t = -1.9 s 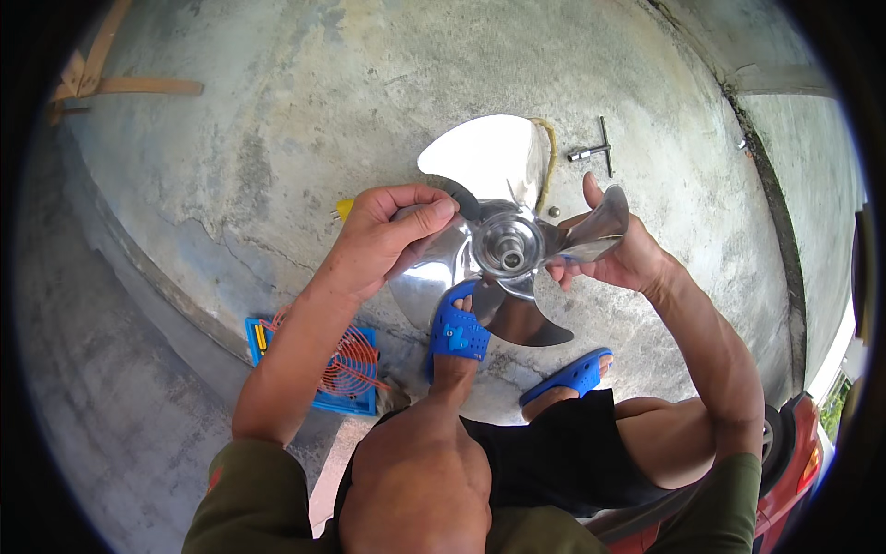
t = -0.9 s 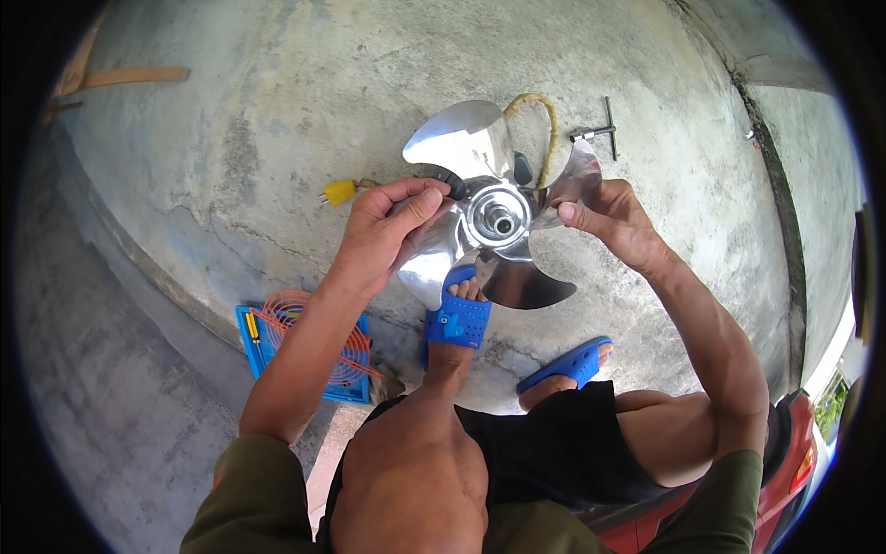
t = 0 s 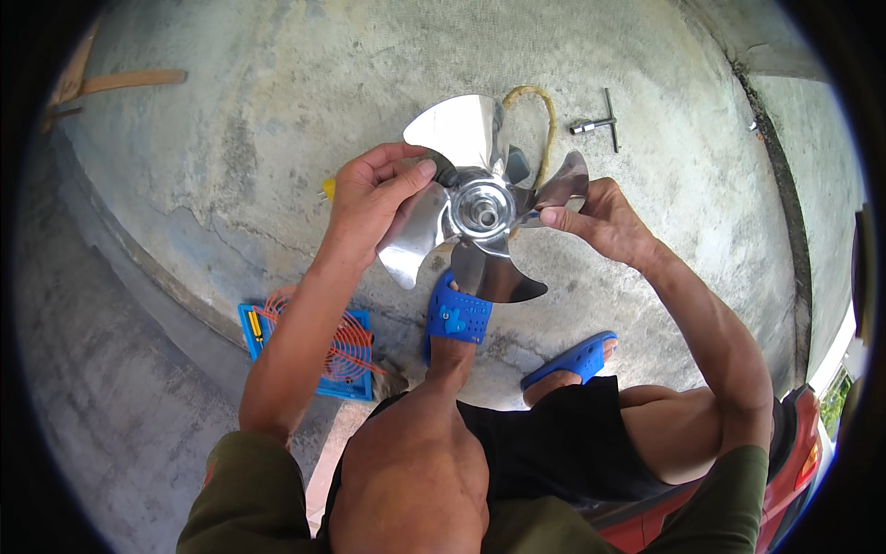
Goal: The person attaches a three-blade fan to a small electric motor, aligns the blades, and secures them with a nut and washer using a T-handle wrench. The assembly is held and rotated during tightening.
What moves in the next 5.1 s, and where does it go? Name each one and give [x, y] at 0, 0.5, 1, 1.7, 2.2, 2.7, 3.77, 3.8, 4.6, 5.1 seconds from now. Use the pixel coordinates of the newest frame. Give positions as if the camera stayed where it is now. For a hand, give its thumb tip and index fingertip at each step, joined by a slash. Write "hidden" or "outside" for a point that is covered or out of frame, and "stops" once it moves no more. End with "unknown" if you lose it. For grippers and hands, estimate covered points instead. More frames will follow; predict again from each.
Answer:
shiny metal fan blade: [483, 208] [482, 205] [490, 220] [503, 213] [489, 242] [492, 226] [492, 222] [492, 220] [505, 210] [496, 209]
gray electric motor with cord: [446, 169] [446, 169] [446, 169] [446, 169] [446, 169] [446, 169] [446, 169] [446, 169] [446, 169] [478, 169]
left hand: [425, 170]/[425, 159] [427, 168]/[430, 159] [402, 202]/[410, 166] [419, 244]/[437, 226] [333, 269]/[365, 212] [404, 232]/[407, 175] [428, 186]/[423, 133] [430, 183]/[426, 129] [439, 229]/[420, 150] [498, 214]/[459, 129]
right hand: [537, 218]/[539, 218] [540, 218]/[538, 214] [581, 245]/[584, 217] [566, 230]/[562, 203] [545, 257]/[541, 243] [543, 236]/[542, 227] [538, 235]/[548, 233] [537, 238]/[548, 236] [548, 207]/[555, 196] [518, 214]/[532, 211]

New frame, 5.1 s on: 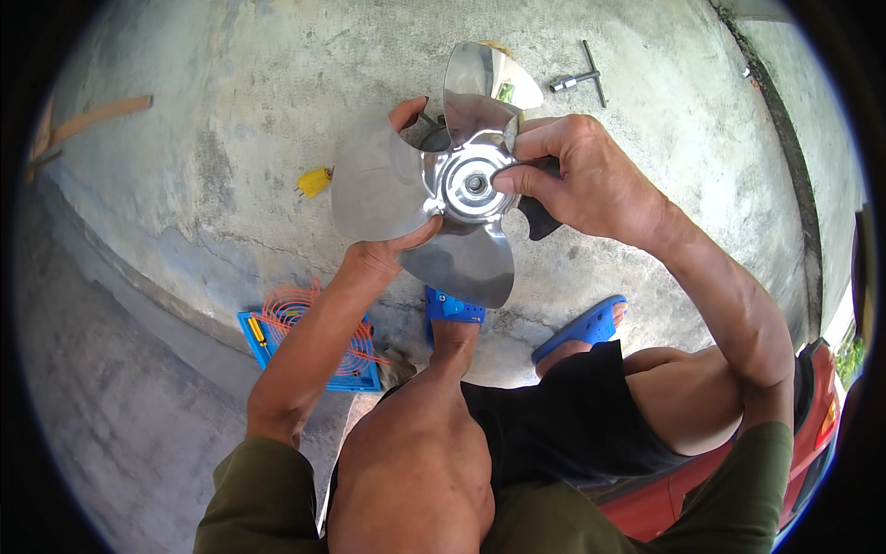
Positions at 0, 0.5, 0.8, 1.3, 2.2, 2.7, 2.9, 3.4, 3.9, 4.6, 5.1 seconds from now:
shiny metal fan blade: [476, 181] [488, 156] [529, 91] [527, 95] [565, 89] [584, 144] [573, 151] [533, 128] [524, 129] [530, 148] [529, 163]
gray electric motor with cord: [435, 141] [452, 132] [449, 108] [449, 116] [484, 166] [519, 268] [503, 285] [474, 260] [459, 264] [449, 276] [466, 270]
left hand: [478, 186]/[428, 101] [496, 174]/[475, 112] [483, 138]/[441, 54] [477, 177]/[435, 76] [468, 182]/[466, 93] [487, 221]/[505, 203] [450, 222]/[489, 236] [400, 219]/[459, 221] [395, 249]/[461, 232] [406, 273]/[451, 237] [417, 286]/[461, 239]
right hand: [500, 184]/[516, 179] [514, 159]/[531, 168] [546, 104]/[547, 132] [539, 108]/[549, 140] [583, 103]/[600, 140] [586, 137]/[569, 143] [596, 173]/[557, 148] [554, 167]/[561, 167] [539, 171]/[548, 175] [546, 196]/[566, 212] [554, 199]/[550, 190]

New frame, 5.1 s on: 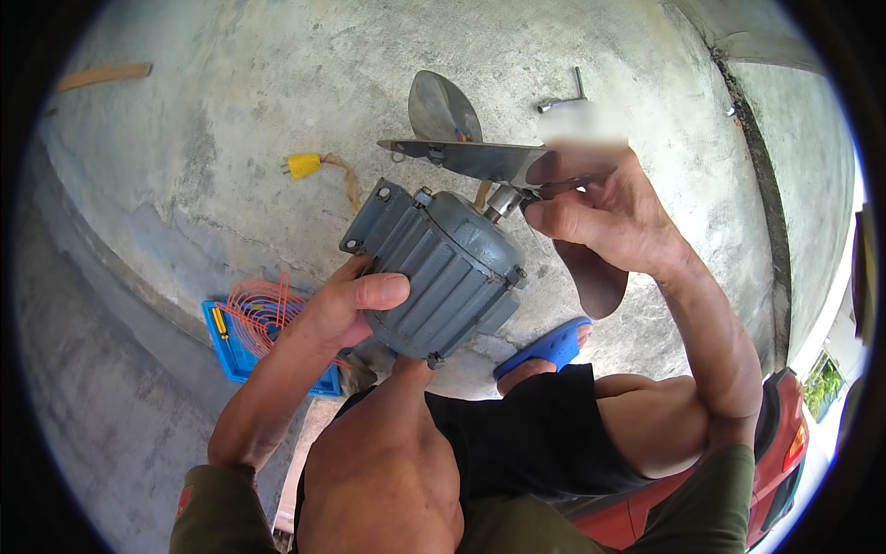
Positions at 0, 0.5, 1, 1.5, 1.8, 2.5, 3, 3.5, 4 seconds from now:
shiny metal fan blade: [512, 175] [479, 211] [464, 237] [477, 194] [467, 178] [468, 209] [490, 203] [516, 186] [523, 166]
gray electric motor with cord: [440, 274] [425, 285] [388, 255] [422, 290] [414, 281] [418, 284] [426, 275] [429, 233] [427, 183]
left hand: [391, 285]/[435, 247] [362, 284]/[429, 259] [355, 295]/[413, 260] [352, 256]/[463, 253] [346, 240]/[456, 243] [357, 258]/[425, 252] [371, 266]/[426, 254] [400, 230]/[429, 208] [416, 136]/[429, 153]
right hand: [533, 210]/[529, 202] [507, 261]/[501, 193] [502, 278]/[485, 210] [507, 238]/[490, 196] [497, 225]/[499, 194] [496, 274]/[490, 217] [491, 195]/[498, 211] [513, 185]/[503, 195] [524, 176]/[516, 181]

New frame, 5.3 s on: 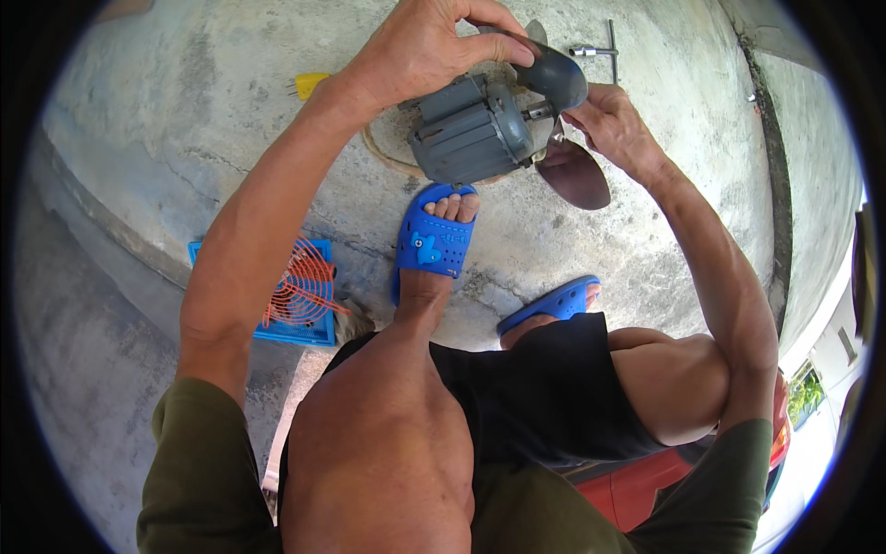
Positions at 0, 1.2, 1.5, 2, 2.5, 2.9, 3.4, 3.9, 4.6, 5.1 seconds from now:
shiny metal fan blade: [559, 105] [554, 126] [555, 109] [554, 111] [553, 116] [556, 114] [561, 113] stops
gray electric motor with cord: [469, 132] [481, 147] [466, 136] [467, 136] [464, 138] [467, 135] stops
left hand: [513, 70]/[513, 60] [507, 103]/[526, 95] [496, 62]/[506, 55] [501, 60]/[511, 56] [496, 66]/[505, 57] [509, 63]/[518, 55] [516, 63]/[525, 57] [518, 63]/[525, 56] [523, 72]/[532, 64] [517, 74]/[534, 66]
right hand: [551, 97]/[545, 105] [550, 96]/[552, 126] [551, 99]/[547, 114] [553, 107]/[557, 122] [557, 121]/[569, 124] [563, 122]/[560, 116] [563, 112]/[557, 112] [565, 114]/[556, 107] [565, 113]/[559, 116] [564, 113]/[576, 132]

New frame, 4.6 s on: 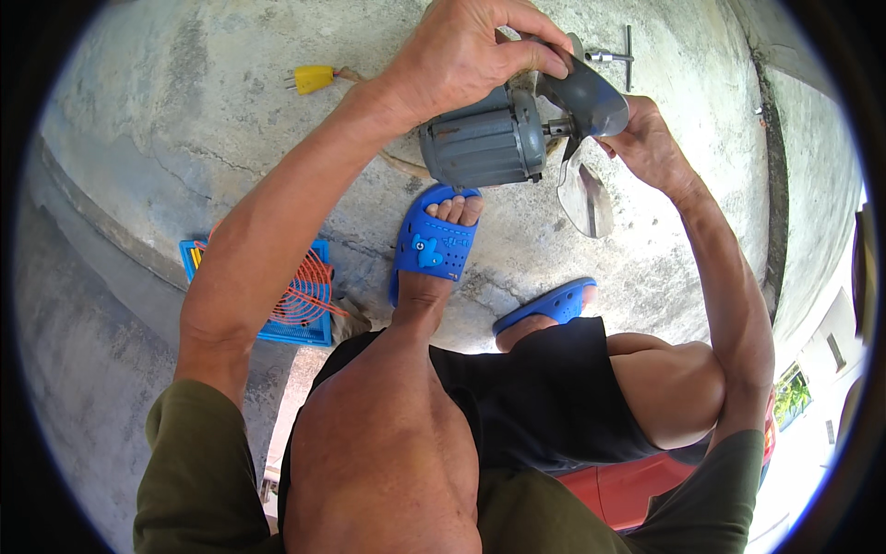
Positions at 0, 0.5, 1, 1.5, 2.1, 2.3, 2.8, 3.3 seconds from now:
left hand: [542, 77]/[551, 70] [535, 78]/[554, 72] [541, 72]/[555, 64] [525, 85]/[542, 76] [532, 79]/[552, 71] [544, 84]/[568, 80] [541, 88]/[564, 77] [547, 78]/[564, 69]
right hand: [578, 119]/[570, 122] [577, 119]/[587, 140] [576, 119]/[568, 122] [580, 129]/[583, 139] [591, 128]/[592, 137] [593, 130]/[591, 136] [593, 131]/[585, 136] [585, 129]/[586, 135]

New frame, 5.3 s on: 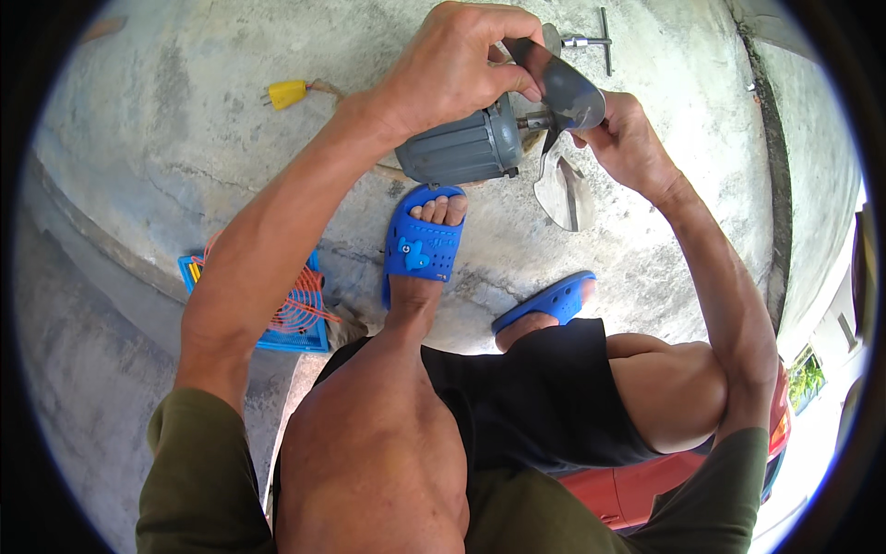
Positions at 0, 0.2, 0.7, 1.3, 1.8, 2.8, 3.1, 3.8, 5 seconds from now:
shiny metal fan blade: [556, 118] [555, 120] [556, 119] [551, 120] [549, 110] [524, 100] [524, 102] [529, 100] [555, 120]
gray electric motor with cord: [460, 141] [458, 141] [461, 141] [457, 142] [459, 144] [476, 154] [476, 155] [485, 157] [526, 168]
left hand: [517, 91]/[524, 78] [516, 96]/[525, 83] [522, 96]/[527, 80] [514, 95]/[522, 80] [509, 87]/[517, 65] [493, 93]/[479, 70] [495, 96]/[480, 72] [486, 101]/[490, 70] [523, 95]/[514, 91]
right hand: [571, 121]/[563, 126] [567, 122]/[561, 126] [566, 121]/[561, 122] [562, 123]/[559, 124] [557, 119]/[555, 120] [606, 160]/[589, 144] [599, 155]/[577, 134] [537, 160]/[531, 138] [613, 161]/[561, 158]

